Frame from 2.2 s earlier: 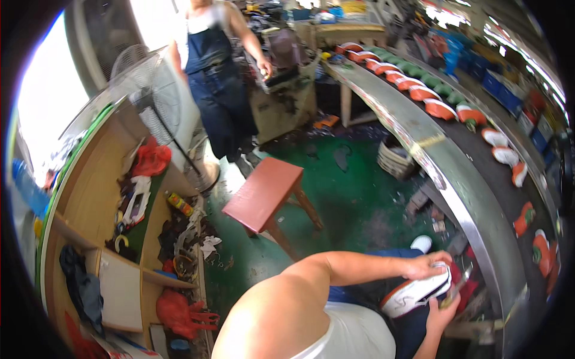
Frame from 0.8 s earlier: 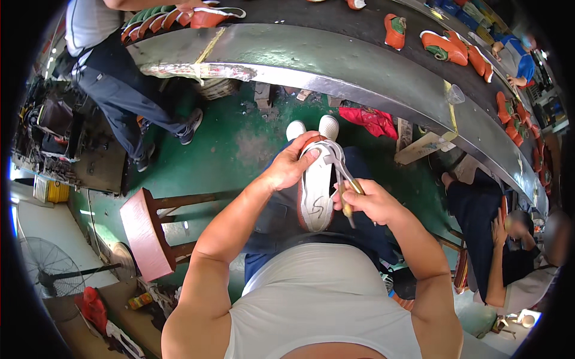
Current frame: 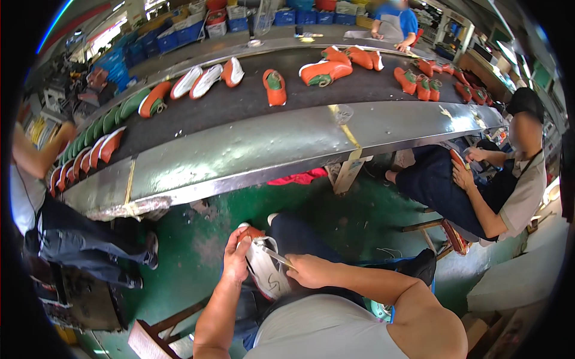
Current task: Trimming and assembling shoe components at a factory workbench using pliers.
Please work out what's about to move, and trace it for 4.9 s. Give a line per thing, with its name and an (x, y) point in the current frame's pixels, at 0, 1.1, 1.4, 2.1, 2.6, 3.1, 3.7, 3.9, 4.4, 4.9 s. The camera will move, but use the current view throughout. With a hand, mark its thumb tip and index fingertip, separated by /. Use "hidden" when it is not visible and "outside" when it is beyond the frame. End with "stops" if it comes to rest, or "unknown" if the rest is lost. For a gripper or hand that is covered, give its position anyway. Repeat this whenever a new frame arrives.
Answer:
metal lasting pliers: (277, 257) (271, 233) (283, 241) (303, 257) (296, 204) (293, 207) (309, 245) (319, 248) (291, 263) (293, 249)
orange shoe on green last, marked S: (265, 265) (267, 267) (276, 273) (277, 279) (276, 241) (271, 235) (281, 250) (281, 254) (284, 254) (285, 249)
left hand: (247, 238)/(246, 228) (270, 284)/(251, 251) (283, 288)/(266, 260) (290, 297)/(274, 278) (276, 260)/(261, 237) (253, 234)/(256, 237) (268, 257)/(275, 248) (275, 270)/(270, 249) (263, 253)/(272, 249) (268, 254)/(268, 247)
right hand: (290, 273)/(292, 267) (272, 257)/(271, 239) (281, 266)/(281, 248) (289, 277)/(286, 261) (284, 237)/(288, 226) (281, 239)/(287, 230) (301, 257)/(297, 252) (319, 263)/(316, 257) (312, 270)/(309, 262) (309, 255)/(303, 240)

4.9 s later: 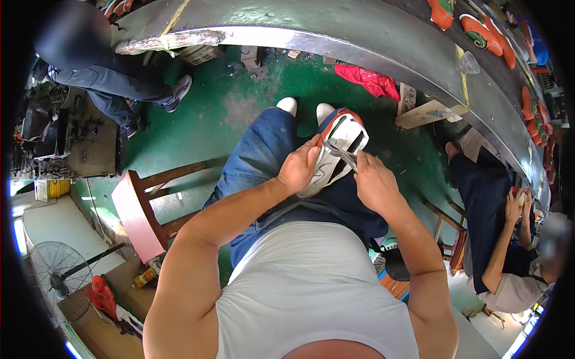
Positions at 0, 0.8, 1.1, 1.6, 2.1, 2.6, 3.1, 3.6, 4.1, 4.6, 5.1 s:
metal lasting pliers: (344, 156) (351, 141) (335, 167) (379, 169) (352, 169) (334, 162) (350, 172) (362, 158) (340, 189) (340, 201) (360, 148)
orange shoe on green last, marked S: (334, 151) (332, 151) (333, 152) (339, 124) (319, 160) (317, 161) (321, 161) (322, 161) (324, 163) (335, 153) (333, 152)
left hand: (314, 146)/(316, 138) (325, 163)/(332, 139) (317, 171)/(308, 143) (335, 121)/(328, 83) (315, 125)/(327, 136) (314, 135)/(324, 138) (335, 142)/(330, 140) (339, 151)/(329, 144) (337, 152)/(326, 139) (330, 174)/(316, 139) (326, 190)/(311, 146)
right hand: (357, 173)/(360, 154) (353, 155)/(361, 154) (343, 178)/(349, 174) (367, 184)/(364, 177) (360, 192)/(360, 175) (338, 179)/(345, 177) (351, 185)/(342, 188) (360, 174)/(364, 183) (350, 205)/(351, 194) (353, 215)/(356, 211) (361, 172)/(361, 177)

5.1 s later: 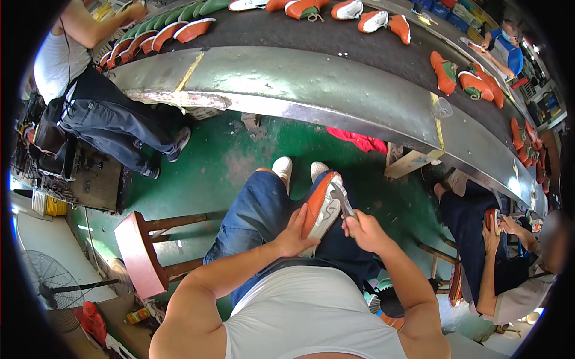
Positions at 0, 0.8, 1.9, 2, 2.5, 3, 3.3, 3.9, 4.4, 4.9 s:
metal lasting pliers: (344, 203) (373, 65) (375, 75) (375, 73) (363, 59) (372, 183) (361, 215) (324, 214) (321, 208) (319, 208)
orange shoe on green last, marked S: (322, 208) (306, 30) (328, 34) stops
orange shoe on green last, marked 2: (278, 4) (278, 4) (288, 0) (282, 3) (200, 60) (320, 205) (316, 210) (296, 209) (287, 209) (290, 209)
left hand: (316, 241)/(301, 203) (309, 38)/(303, 19) (281, 8)/(270, 12) (274, 3)/(270, 10) (196, 95)/(211, 78) (313, 223)/(302, 190) (335, 184)/(335, 164) (301, 188)/(300, 163) (286, 186)/(290, 165) (290, 188)/(298, 163)
right hand: (346, 224)/(346, 228) (378, 76)/(388, 70) (378, 86)/(389, 75) (376, 84)/(386, 73) (367, 72)/(378, 63) (367, 199)/(369, 194) (355, 233)/(355, 230) (323, 231)/(315, 227) (325, 228)/(320, 227) (316, 226)/(319, 215)

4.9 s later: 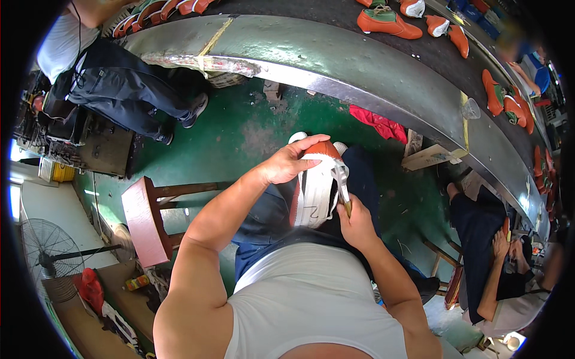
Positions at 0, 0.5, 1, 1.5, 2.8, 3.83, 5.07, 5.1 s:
metal lasting pliers: (343, 188) (365, 222) (354, 259) (357, 249) (348, 212) (362, 188) (378, 202) (379, 201)
orange shoe on green last, marked 2: (316, 186) (318, 169) (307, 204) (305, 206) (338, 200) (341, 204) (352, 183) (352, 185)
left hand: (320, 164)/(329, 139) (320, 189)/(325, 145) (309, 237)/(320, 236) (304, 237)/(321, 230) (333, 193)/(337, 181) (338, 205)/(352, 192) (350, 179)/(347, 159) (359, 185)/(349, 160)
right hand: (338, 207)/(343, 196) (360, 231)/(362, 214) (324, 226)/(337, 221) (324, 218)/(334, 214) (351, 228)/(353, 222) (368, 199)/(365, 213) (383, 207)/(369, 213) (383, 207)/(369, 213)

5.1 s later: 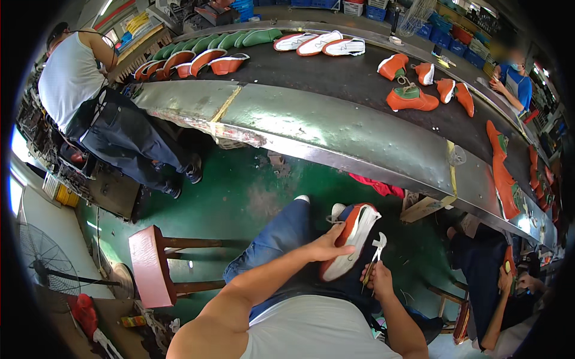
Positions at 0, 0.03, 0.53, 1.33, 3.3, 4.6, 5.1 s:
metal lasting pliers: (376, 257) (376, 256) (356, 262) (339, 264) (386, 208) (400, 114) (392, 114)
orange shoe on green last, marked 2: (349, 241) (350, 243) (340, 246) (337, 243) (356, 218) (389, 87) (389, 87)
orange shoe with white insole: (344, 47) (344, 47) (344, 47) (344, 47) (344, 47) (373, 53) (368, 56)
left hand: (348, 238)/(346, 221) (355, 243)/(347, 221) (336, 239)/(333, 232) (321, 238)/(322, 237) (347, 255)/(335, 203) (369, 57)/(353, 51) (368, 58)/(359, 64)
right hand: (380, 261)/(367, 268) (380, 261)/(367, 268) (356, 277)/(361, 274) (349, 281)/(351, 266) (374, 223)/(363, 214) (403, 126)/(412, 118) (400, 126)/(408, 117)

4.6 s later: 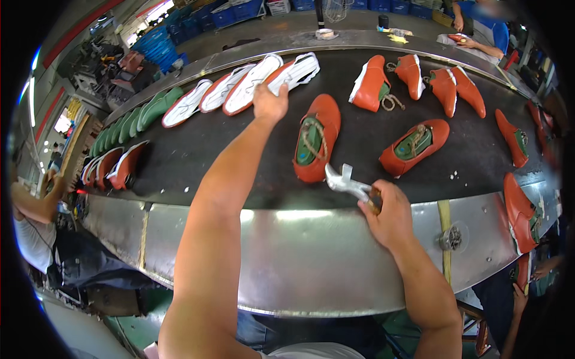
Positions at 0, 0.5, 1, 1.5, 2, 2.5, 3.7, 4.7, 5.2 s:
metal lasting pliers: (352, 187) (340, 190) (328, 206) (321, 342) (349, 332) (364, 345) outside outside outside
orange shoe with white insole: (292, 74) (286, 81) (271, 347) outside outside outside outside outside outside
left hand: (286, 86)/(263, 84) (286, 87)/(278, 99) (243, 348)/(244, 322) outside/(295, 356) (327, 358)/(332, 340) (309, 357)/(302, 328) outside/(273, 346) outside/(317, 345) outside/(307, 347)
right hand: (362, 205)/(374, 188) (357, 207)/(367, 189) (341, 235)/(357, 216) outside/(331, 342) (351, 350)/(351, 338) outside/(353, 351) outside (336, 358)/(334, 350) outside

